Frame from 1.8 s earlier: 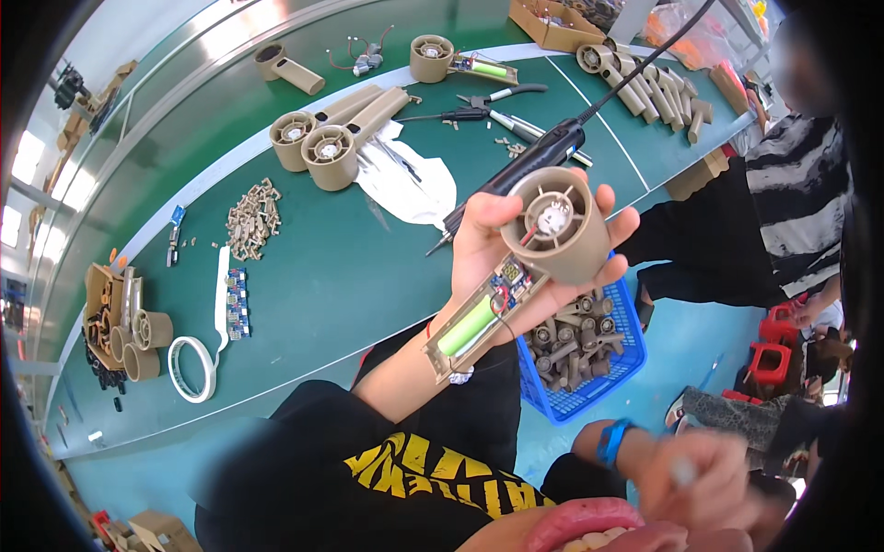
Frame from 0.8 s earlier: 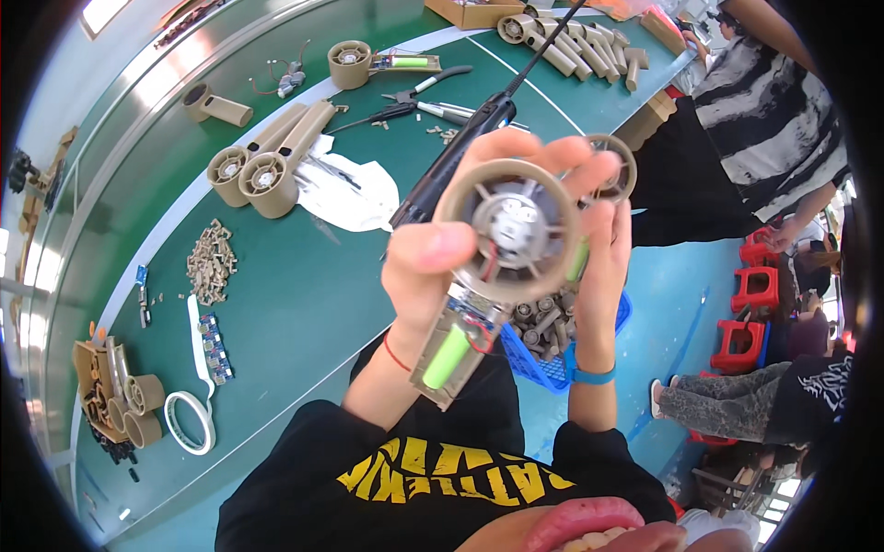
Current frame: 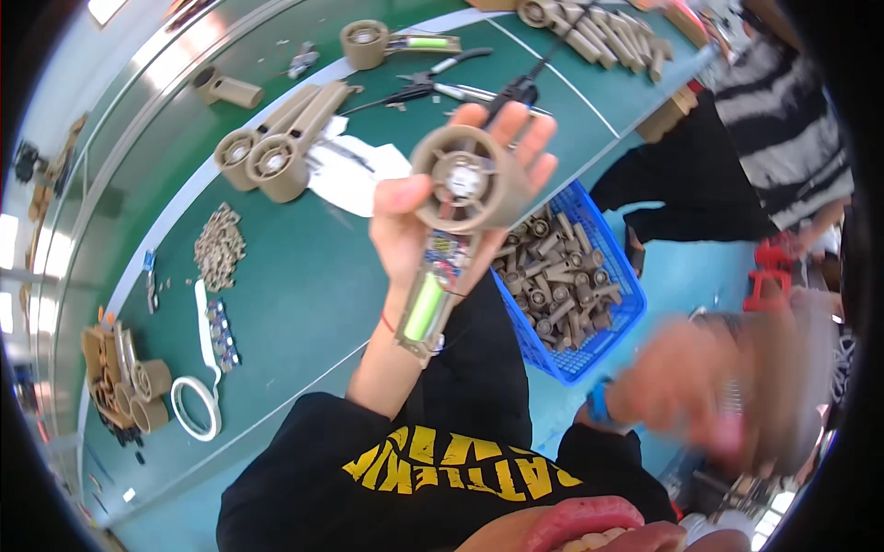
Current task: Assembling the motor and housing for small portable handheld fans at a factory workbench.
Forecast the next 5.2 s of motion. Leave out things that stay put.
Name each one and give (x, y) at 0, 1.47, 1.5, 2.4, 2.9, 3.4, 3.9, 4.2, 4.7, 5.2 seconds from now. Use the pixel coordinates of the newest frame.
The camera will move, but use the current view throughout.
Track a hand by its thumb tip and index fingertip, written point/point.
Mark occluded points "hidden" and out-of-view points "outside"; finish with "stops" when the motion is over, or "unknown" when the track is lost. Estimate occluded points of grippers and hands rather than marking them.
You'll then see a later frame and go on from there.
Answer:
beige handheld fan with exposed green battery: (453, 225) (444, 240) (445, 239) (461, 260) (464, 263) (472, 263) (496, 241) (465, 274) (503, 264) (500, 261)
left hand: (407, 182)/(474, 99) (400, 210)/(459, 116) (402, 213)/(462, 117) (444, 269)/(478, 147) (443, 282)/(479, 154) (460, 278)/(489, 163) (500, 248)/(530, 150) (466, 282)/(486, 188) (512, 263)/(528, 180) (511, 261)/(517, 170)

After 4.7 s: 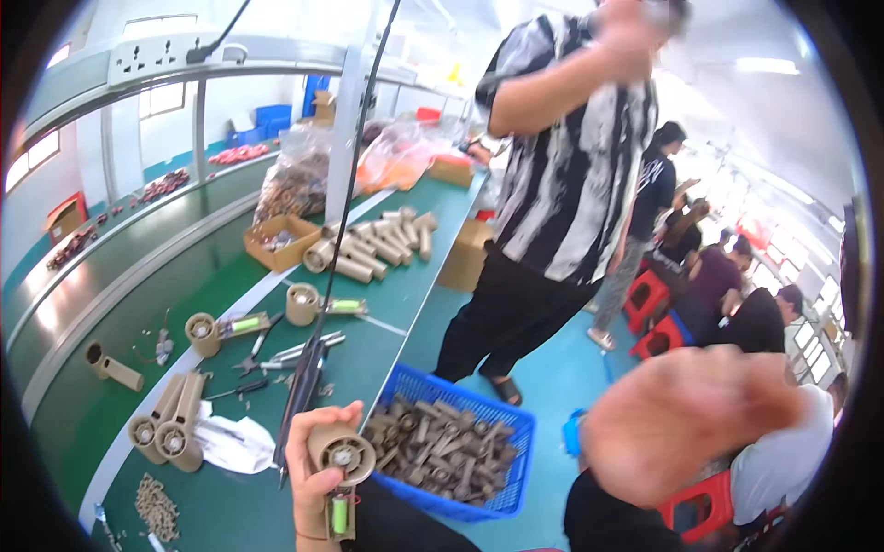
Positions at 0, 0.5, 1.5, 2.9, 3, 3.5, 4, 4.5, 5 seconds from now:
beige handheld fan with exposed green battery: (341, 472) (348, 469) (431, 443) (691, 479) (604, 343) (428, 387) (364, 511) (369, 524) (393, 551)
beige handheld fan with exposed green battery: (660, 17) (660, 17) (660, 17) (335, 411) (305, 442) (283, 489) (192, 534) (231, 538) outside
left hand: (342, 470)/(334, 413) (338, 469)/(325, 410) (417, 447)/(332, 365) (362, 437)/(302, 394) (341, 468)/(273, 422) (354, 524)/(306, 462) outside/(304, 486) (258, 551)/(308, 494) outside/(344, 522)
right hand: (590, 405)/(614, 380) (361, 484)/(333, 485) (457, 438)/(415, 468) (651, 472)/(633, 486) (614, 384)/(589, 383) (438, 391)/(408, 411) (381, 517)/(386, 531) (377, 285)/(363, 275) (313, 315)/(310, 300)

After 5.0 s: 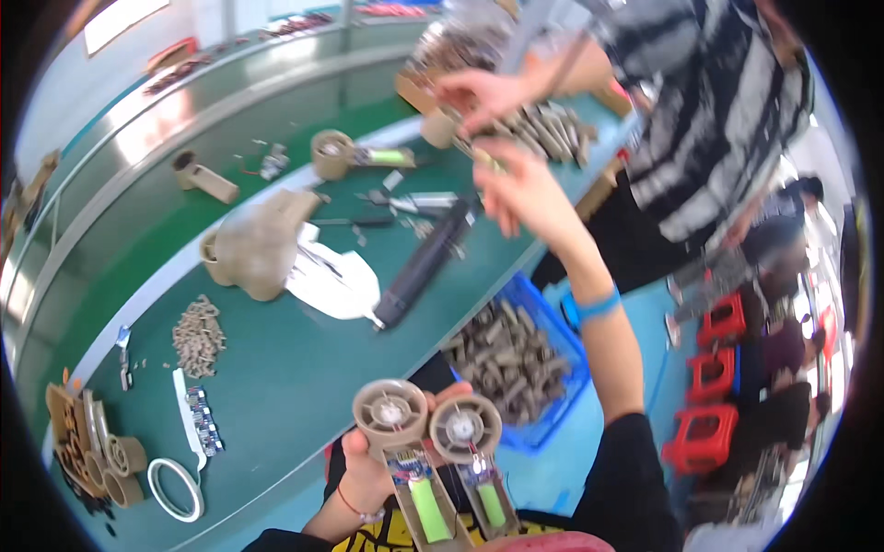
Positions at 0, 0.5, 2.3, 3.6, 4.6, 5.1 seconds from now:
beige handheld fan with exposed green battery: (475, 457) (469, 421) (515, 388) (546, 369) (658, 447) (508, 247)
beige handheld fan with exposed green battery: (406, 457) (406, 424) hidden (478, 376) (326, 362) (298, 363)
left hand: (342, 441)/(433, 403) (334, 409)/(416, 368) (478, 388)/(471, 343) (484, 384)/(476, 356) (369, 401)/(352, 355) (327, 385)/(333, 354)
right hand: (489, 162)/(485, 147) (530, 303)/(515, 298) (507, 379)/(504, 379) (555, 382)/(525, 371) (664, 518)/(669, 490) (529, 303)/(474, 292)

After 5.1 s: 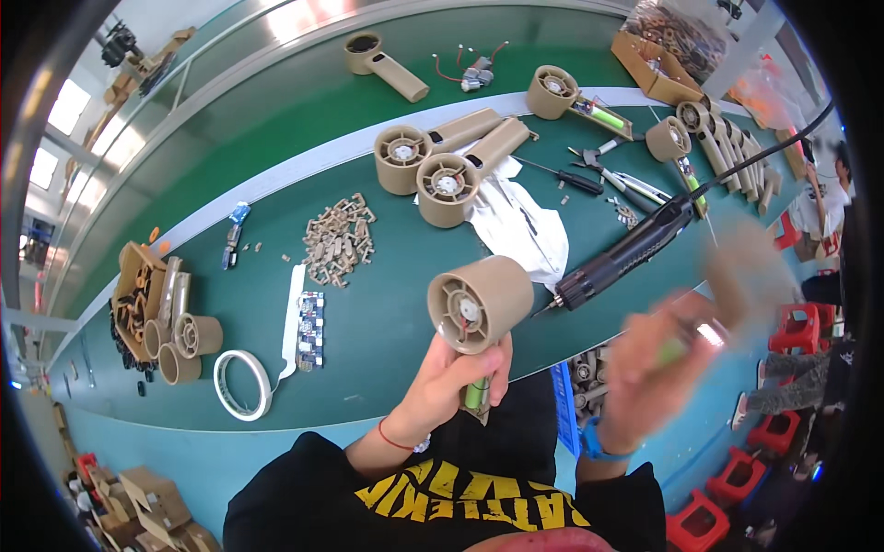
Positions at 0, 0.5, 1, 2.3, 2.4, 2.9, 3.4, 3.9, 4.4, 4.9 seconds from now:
beige handheld fan with exposed green battery: (725, 304) (564, 282) (576, 288) (581, 284) (580, 285) (520, 316) (510, 298) (659, 299) (758, 218) (720, 172)
beige handheld fan with exposed green battery: (478, 326) (383, 301) (433, 309) (439, 312) (438, 311) (414, 306) (442, 317) (580, 318) (731, 207) (694, 171)
left hand: (490, 354)/(504, 318) (417, 358)/(426, 324) (460, 322)/(445, 273) (458, 324)/(435, 273) (458, 324)/(436, 271) (429, 320)/(419, 272) (456, 361)/(435, 283) (494, 384)/(461, 280) (500, 380)/(498, 306) (499, 378)/(492, 300)
right hand: (712, 366)/(680, 331) (564, 288)/(518, 279) (588, 281)/(534, 304) (597, 280)/(531, 265) (597, 281)/(531, 266) (561, 300)/(499, 309) (457, 364)/(484, 300) (574, 373)/(597, 300) (732, 228)/(731, 218) (701, 195)/(709, 178)

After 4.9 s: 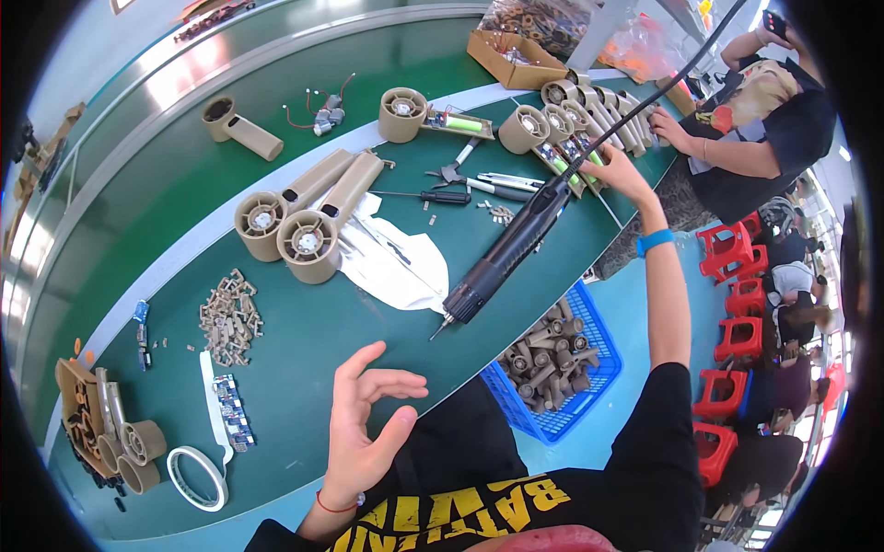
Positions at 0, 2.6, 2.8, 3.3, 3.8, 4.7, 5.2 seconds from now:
beige handheld fan with exposed green battery: (427, 119) (427, 119) (427, 119) (436, 115) (406, 283) (402, 405) (395, 406)
left hand: (408, 411)/(375, 341) (397, 408)/(399, 376) (404, 408)/(406, 379) (411, 397)/(415, 372) (395, 413)/(329, 353) (397, 430)/(354, 369) (398, 431)/(336, 361)
right hand: (576, 167)/(581, 147) (614, 233)/(599, 229) (598, 215)/(588, 211) (447, 141)/(444, 105) (442, 316)/(441, 254) (577, 179)/(596, 150) (757, 259)/(747, 244)

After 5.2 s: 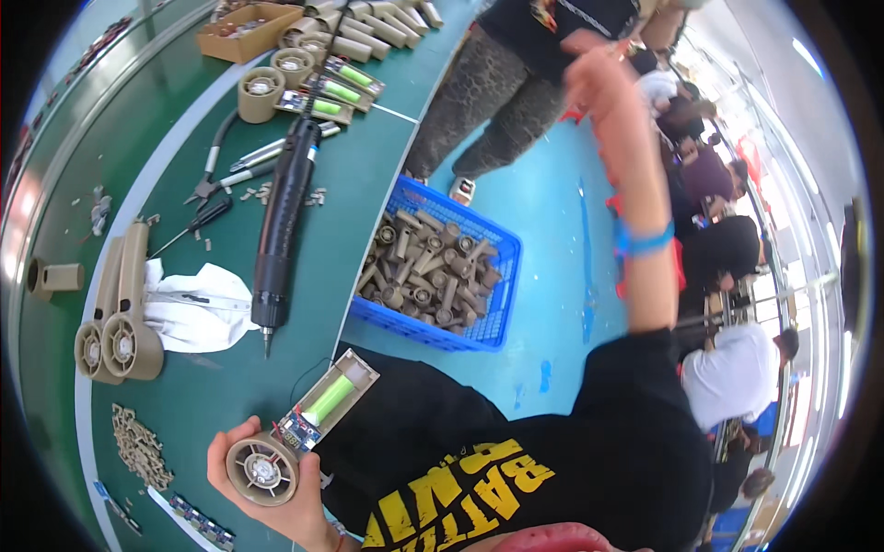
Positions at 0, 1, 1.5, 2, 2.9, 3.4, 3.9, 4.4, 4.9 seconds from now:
beige handheld fan with exposed green battery: (294, 436) (266, 437) (262, 446) (264, 446) (257, 412) (291, 510) (350, 535) (356, 528) (325, 532)
left hand: (313, 458)/(219, 431) (300, 446)/(213, 425) (287, 450)/(214, 425) (288, 450)/(216, 423) (284, 428)/(207, 414) (322, 498)/(250, 461) (389, 529)/(323, 489) (392, 526)/(330, 482) (372, 534)/(294, 488)
right hand: (600, 72)/(580, 63) (308, 430)/(265, 404) (287, 413)/(254, 407) (272, 405)/(256, 411) (263, 371)/(255, 360) (318, 461)/(236, 479) (391, 498)/(305, 495) (396, 496)/(315, 485) (394, 465)/(301, 437)

